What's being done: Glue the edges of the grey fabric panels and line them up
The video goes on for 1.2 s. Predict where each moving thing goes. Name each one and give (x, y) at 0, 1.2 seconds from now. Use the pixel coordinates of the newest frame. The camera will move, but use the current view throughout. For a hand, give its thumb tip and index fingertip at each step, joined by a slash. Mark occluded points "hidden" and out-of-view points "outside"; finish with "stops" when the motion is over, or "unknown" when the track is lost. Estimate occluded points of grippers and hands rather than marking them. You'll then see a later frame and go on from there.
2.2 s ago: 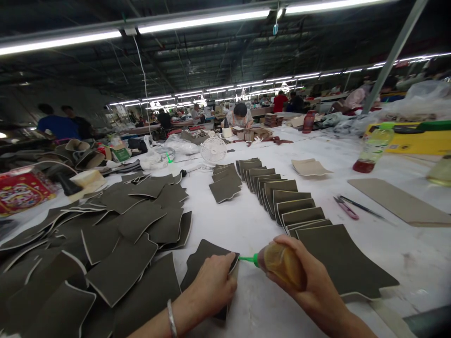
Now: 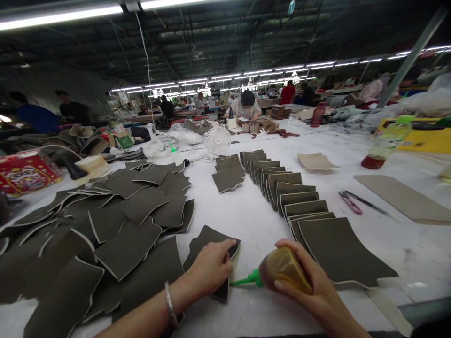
glue squeeze bottle with green nozzle: (283, 271) (286, 259)
right hand: (277, 276)/(279, 246) (279, 258)/(286, 238)

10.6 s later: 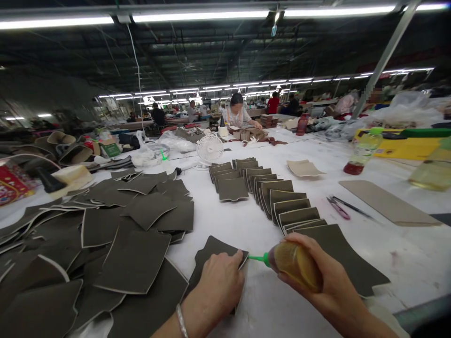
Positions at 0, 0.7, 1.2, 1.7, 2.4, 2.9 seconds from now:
glue squeeze bottle with green nozzle: (294, 265) (299, 262) (297, 270) (298, 272) (299, 298) (298, 292)
right hand: (282, 268)/(286, 241) (290, 264)/(294, 242) (288, 270)/(290, 243) (290, 279)/(291, 249) (293, 299)/(291, 264) (293, 300)/(290, 265)

